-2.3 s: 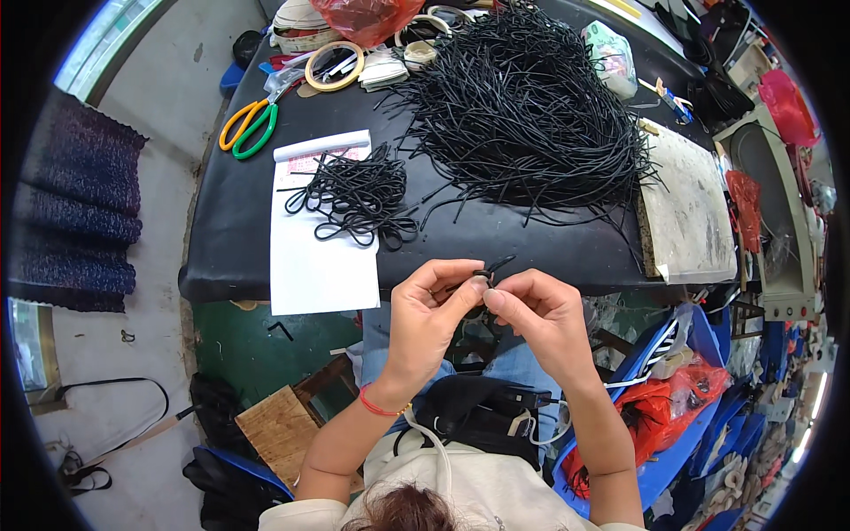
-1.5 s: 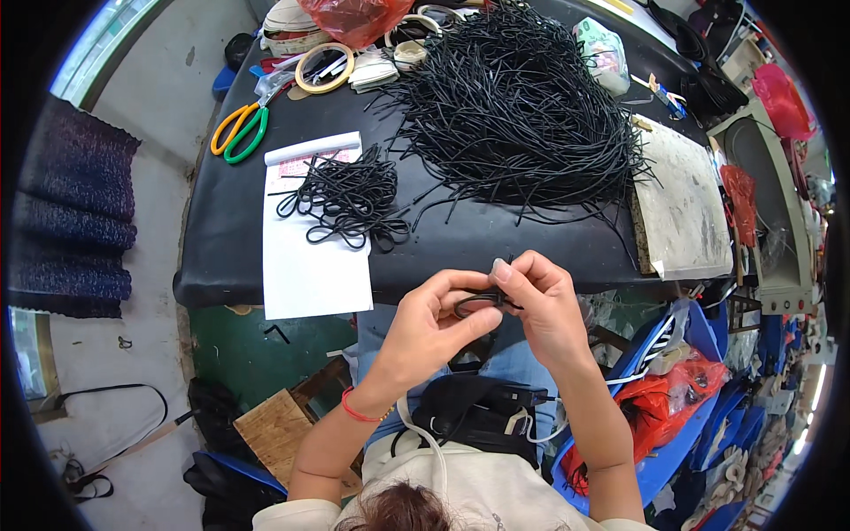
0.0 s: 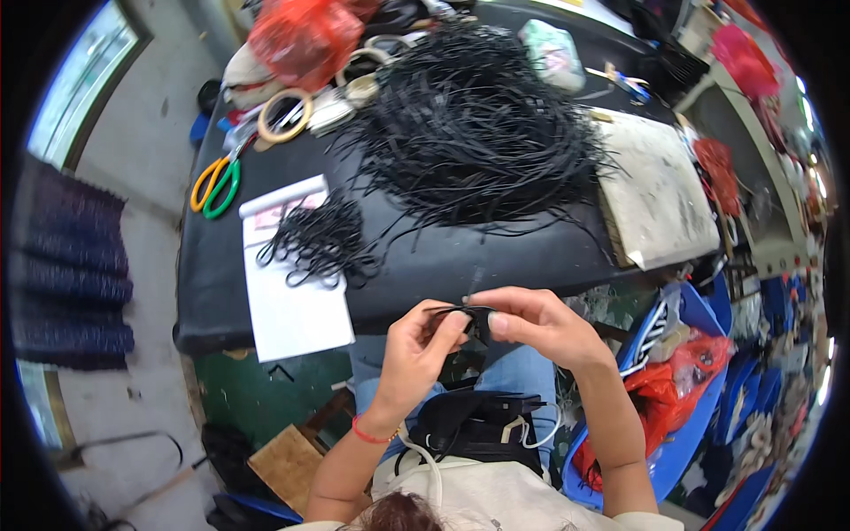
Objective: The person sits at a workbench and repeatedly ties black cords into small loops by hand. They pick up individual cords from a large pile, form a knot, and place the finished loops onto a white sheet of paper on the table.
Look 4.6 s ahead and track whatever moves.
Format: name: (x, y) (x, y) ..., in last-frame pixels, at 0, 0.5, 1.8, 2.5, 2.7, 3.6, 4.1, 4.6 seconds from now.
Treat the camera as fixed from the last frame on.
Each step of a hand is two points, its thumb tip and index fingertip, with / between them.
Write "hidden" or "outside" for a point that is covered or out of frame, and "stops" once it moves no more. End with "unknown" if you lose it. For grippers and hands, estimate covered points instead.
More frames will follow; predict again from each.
black cord: (467, 313) (573, 355) (597, 335) (561, 308) (546, 305) (535, 317) stops
left hand: (464, 318)/(470, 315) (567, 358)/(571, 350) (605, 342)/(598, 341) (566, 309)/(560, 323) (551, 303)/(541, 325) (571, 321)/(573, 302) (535, 326)/(547, 333) (532, 319)/(541, 318)
right hand: (492, 314)/(478, 306) (600, 329)/(600, 339) (615, 320)/(592, 335) (570, 303)/(554, 320) (553, 304)/(546, 319) (578, 305)/(563, 317) (552, 309)/(531, 308) (556, 283)/(532, 292)

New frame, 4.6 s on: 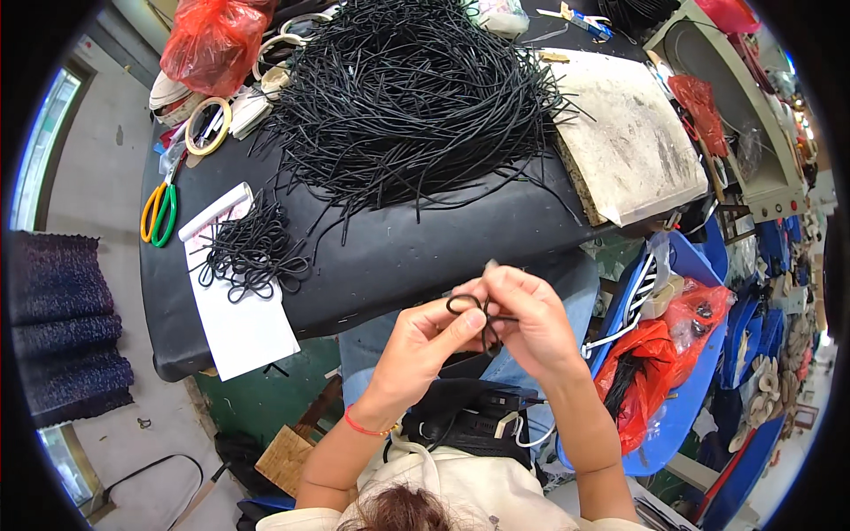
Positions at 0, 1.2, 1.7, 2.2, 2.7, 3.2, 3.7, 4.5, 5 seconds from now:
black cord: (481, 313) (476, 293) (470, 290) (260, 267) (334, 270) (372, 265) hidden hidden hidden
black cord: hidden hidden hidden hidden hidden hidden hidden (433, 252) (416, 271)
left hand: (475, 311)/(490, 306) (468, 304)/(475, 303) (433, 278)/(465, 288) (275, 268)/(271, 266) (316, 276)/(327, 265) (365, 276)/(369, 269) (234, 257)/(202, 248) (430, 269)/(451, 262) (412, 265)/(424, 268)
right hand: (501, 265)/(475, 278) (496, 270)/(491, 297) (527, 255)/(478, 278) (455, 237)/(452, 218) (357, 270)/(359, 261) (386, 277)/(380, 271) (433, 166)/(425, 151) (473, 262)/(463, 244) (486, 289)/(482, 268)

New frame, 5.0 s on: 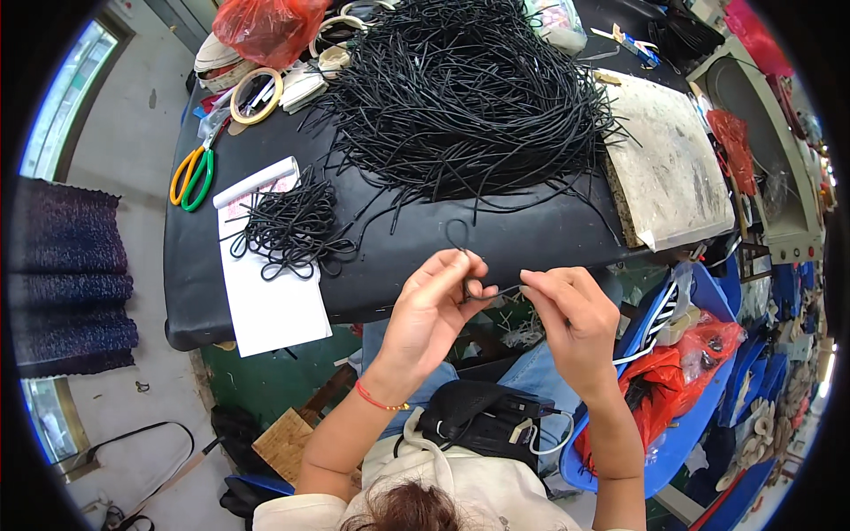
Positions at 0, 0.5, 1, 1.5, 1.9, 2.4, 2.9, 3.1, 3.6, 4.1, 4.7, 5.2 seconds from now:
black cord: (467, 268) (495, 285) (497, 295) (504, 290) (506, 278) (517, 284) (520, 316) (505, 334) (515, 318) (521, 306) (514, 299) (499, 264)
left hand: (464, 262)/(476, 266) (484, 290)/(494, 291) (485, 298)/(494, 284) (488, 299)/(493, 280) (489, 297)/(493, 279) (497, 303)/(500, 290) (511, 331)/(509, 316) (509, 338)/(504, 327) (511, 337)/(513, 323) (521, 318)/(517, 312) (510, 307)/(510, 311) (509, 275)/(521, 265)
right hand: (531, 295)/(532, 274) (540, 302)/(536, 282) (510, 323)/(502, 307) (510, 303)/(512, 298) (502, 288)/(513, 297) (500, 283)/(515, 275) (544, 269)/(531, 287) (516, 299)/(521, 319) (527, 281)/(541, 317) (530, 270)/(537, 302) (522, 307)/(517, 307) (559, 285)/(551, 286)

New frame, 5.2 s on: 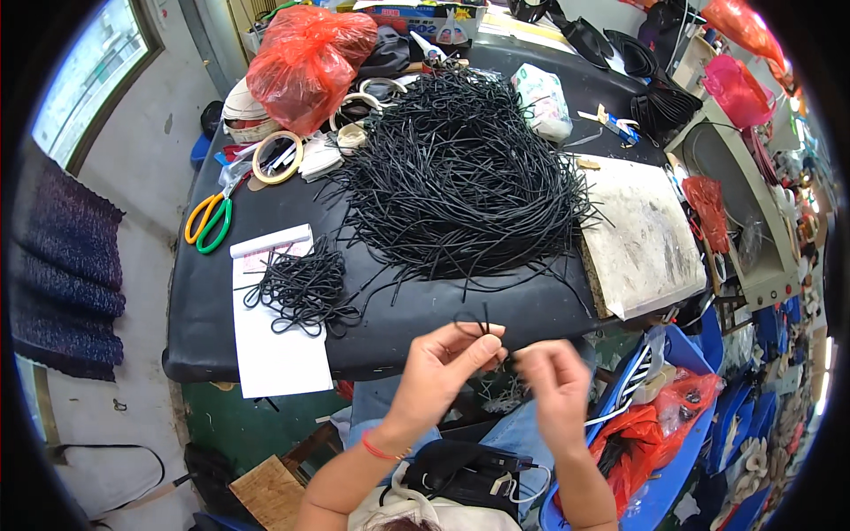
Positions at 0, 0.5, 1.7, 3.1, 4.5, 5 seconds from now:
black cord: (483, 335) (497, 356) (481, 361) (429, 348) hidden hidden
black cord: hidden hidden hidden hidden (447, 328) (465, 341)
left hand: (492, 344)/(502, 335) (497, 368)/(510, 373) (475, 368)/(472, 363) (400, 346)/(408, 343) (437, 326)/(454, 326) (463, 352)/(473, 355)
right hand: (533, 351)/(527, 352) (516, 336)/(501, 353) (488, 342)/(497, 364) (448, 335)/(446, 341) (485, 352)/(480, 333) (485, 359)/(481, 342)

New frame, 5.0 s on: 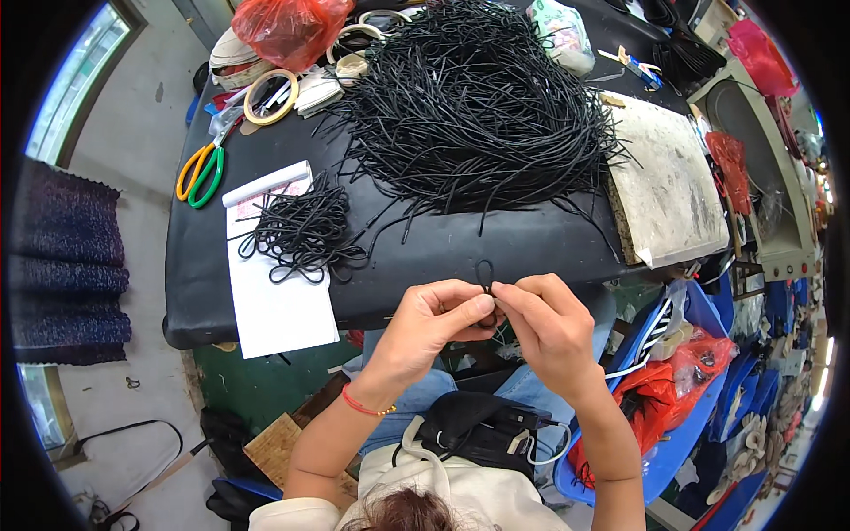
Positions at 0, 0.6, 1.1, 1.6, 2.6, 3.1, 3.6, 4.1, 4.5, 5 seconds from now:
black cord: (486, 284) (498, 317) (503, 291) (510, 297) (519, 341) (503, 332) (508, 327) (501, 311) (486, 278) (502, 317)
left hand: (485, 297)/(495, 301) (485, 321)/(493, 314) (486, 301)/(495, 284) (497, 311)/(488, 287) (508, 348)/(511, 326) (510, 339)/(509, 343) (506, 342)/(508, 331) (493, 320)/(494, 321) (487, 284)/(501, 273) (502, 326)/(508, 328)
right hand: (509, 305)/(506, 285) (534, 316)/(519, 296) (511, 338)/(497, 318) (502, 313)/(517, 316) (526, 296)/(527, 316) (517, 313)/(525, 337) (519, 298)/(525, 317) (512, 315)/(507, 312) (543, 293)/(540, 277) (527, 285)/(509, 307)

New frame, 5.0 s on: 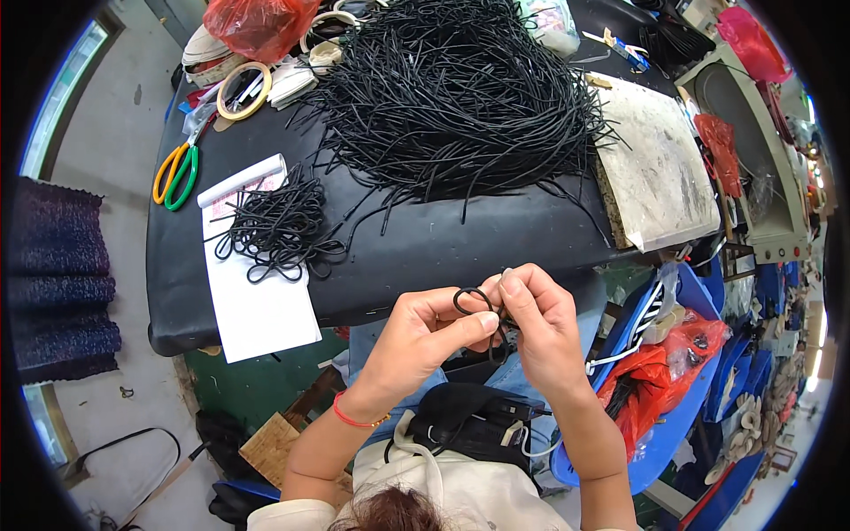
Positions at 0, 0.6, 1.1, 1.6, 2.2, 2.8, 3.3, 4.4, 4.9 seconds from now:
black cord: (489, 308) (477, 278) (495, 288) (489, 292) (481, 290) hidden hidden hidden hidden
black cord: hidden hidden hidden hidden hidden hidden (426, 257) (451, 257) (424, 259)
left hand: (489, 318)/(495, 319) (475, 290)/(484, 273) (490, 295)/(495, 295) (485, 298)/(485, 298) (476, 301)/(478, 302) (348, 240)/(322, 215) (374, 280)/(363, 253) (454, 275)/(471, 266) (420, 262)/(435, 261)
right hand: (513, 274)/(496, 298) (548, 260)/(519, 255) (509, 286)/(504, 287) (499, 302)/(494, 293) (491, 279)/(491, 296) (512, 171)/(500, 151) (466, 243)/(444, 228) (488, 294)/(483, 270) (502, 303)/(491, 282)

